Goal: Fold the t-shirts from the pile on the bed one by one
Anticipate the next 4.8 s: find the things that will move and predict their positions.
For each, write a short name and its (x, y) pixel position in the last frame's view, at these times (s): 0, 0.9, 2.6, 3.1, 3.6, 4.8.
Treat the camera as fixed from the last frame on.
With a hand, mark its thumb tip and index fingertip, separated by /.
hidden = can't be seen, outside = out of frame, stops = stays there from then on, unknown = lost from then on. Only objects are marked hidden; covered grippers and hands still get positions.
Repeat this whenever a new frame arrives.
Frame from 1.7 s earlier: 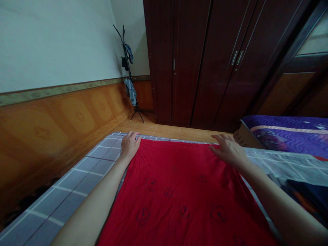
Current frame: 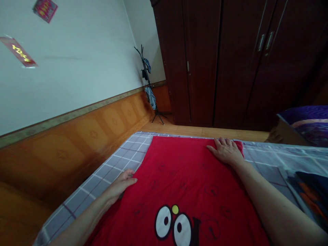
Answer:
red t-shirt with cartoon eyes: (183, 191) (183, 193) (180, 200) (180, 198) (180, 198) (175, 208)
left hand: (138, 178)/(135, 177) (148, 180)/(147, 166) (162, 179)/(160, 165) (161, 179)/(160, 166) (161, 179)/(160, 166) (155, 190)/(156, 172)

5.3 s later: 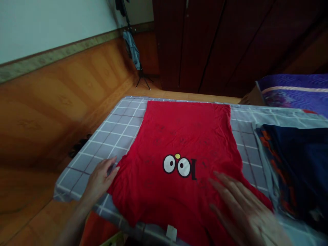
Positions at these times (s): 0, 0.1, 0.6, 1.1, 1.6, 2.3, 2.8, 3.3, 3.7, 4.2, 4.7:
red t-shirt with cartoon eyes: (180, 156) (182, 154) (184, 151) (186, 148) (188, 149) (187, 149) stops
left hand: (118, 166)/(117, 157) (120, 168)/(120, 163) (122, 164)/(122, 157) (119, 152)/(120, 160) (120, 146)/(121, 150) (115, 163)/(110, 167) (132, 183)/(136, 180) (138, 206)/(137, 197) (142, 204)/(144, 203) (145, 204)/(139, 192) (136, 189)/(137, 188)
right hand: (222, 211)/(211, 186) (184, 206)/(174, 183) (126, 211)/(123, 183) (127, 211)/(123, 183) unknown

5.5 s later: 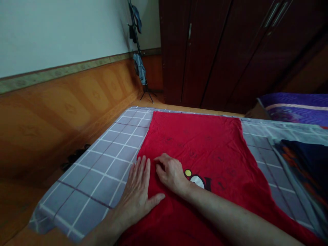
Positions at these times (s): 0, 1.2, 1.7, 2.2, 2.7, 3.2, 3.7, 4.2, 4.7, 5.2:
red t-shirt with cartoon eyes: (197, 171) (194, 169) (196, 170) (197, 169) (195, 172) (189, 175) (192, 177) (192, 175) (190, 174) (193, 178)
left hand: (162, 194)/(151, 162) (161, 196)/(144, 163) (161, 194)/(145, 164) (161, 195)/(152, 164) (159, 193)/(152, 165) outside outside outside/(282, 220) (266, 216)/(276, 221) (262, 197)/(253, 193)
right hand: (160, 165)/(154, 162) (150, 167)/(147, 168) (152, 171)/(151, 170) (156, 161)/(155, 164) (167, 166)/(165, 162) (303, 228)/(291, 217) outside outside outside outside

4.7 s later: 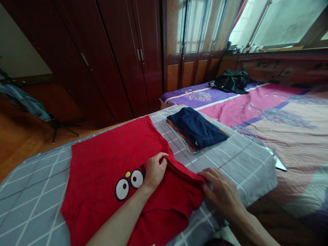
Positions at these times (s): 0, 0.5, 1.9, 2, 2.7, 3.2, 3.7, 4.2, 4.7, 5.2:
red t-shirt with cartoon eyes: (122, 172) (120, 173) (121, 175) (121, 176) (122, 177) (122, 177) (122, 174) (123, 175) (123, 178) (124, 182)
left hand: (166, 158)/(170, 157) (158, 151)/(159, 152) (161, 166)/(164, 153) (162, 167)/(164, 153) (164, 167)/(164, 152) (175, 178)/(175, 160) (169, 172)/(173, 163) (167, 169)/(170, 163) (159, 159)/(162, 153) outside
right hand: (202, 179)/(197, 177) (163, 194)/(163, 201) (157, 178)/(151, 175) (156, 179)/(150, 179) (205, 174)/(203, 175) (187, 164)/(182, 153) (169, 145)/(168, 147) (170, 149)/(164, 150) (165, 149)/(173, 156) (196, 212)/(176, 209)

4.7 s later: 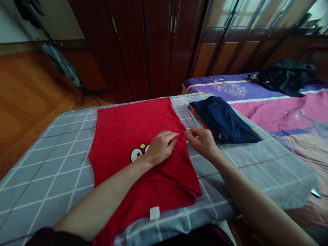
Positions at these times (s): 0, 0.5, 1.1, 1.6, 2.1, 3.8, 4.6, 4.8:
red t-shirt with cartoon eyes: (140, 148) (141, 152) (141, 150) (149, 166) (145, 166) (142, 132) stops
left hand: (177, 140)/(181, 136) (113, 223)/(126, 201) (86, 238)/(113, 220) outside (88, 188)/(93, 191) (113, 123)/(116, 119) stops
right hand: (186, 133)/(192, 142) (205, 198)/(185, 189) (198, 182)/(185, 186) unknown

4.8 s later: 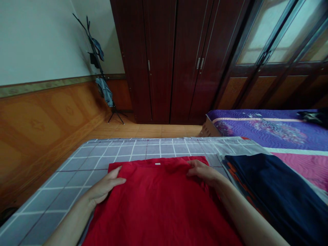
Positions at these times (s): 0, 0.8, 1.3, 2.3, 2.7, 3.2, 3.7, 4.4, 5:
red t-shirt with cartoon eyes: (160, 204) (159, 207) (160, 207) (148, 207) (148, 207) (149, 205) (148, 204) (147, 203) (146, 201)
left hand: (127, 179)/(132, 166) (117, 167)/(117, 162) (113, 164)/(113, 164) (222, 234)/(214, 201) (225, 240)/(218, 207) (222, 237)/(217, 206) stops
right hand: (188, 176)/(187, 175) (191, 159)/(193, 156) (194, 157)/(195, 158) (233, 213)/(233, 219) (228, 207)/(221, 203) (223, 207)/(221, 204) (235, 206)/(234, 207) (211, 175)/(212, 176) (211, 175)/(210, 173)

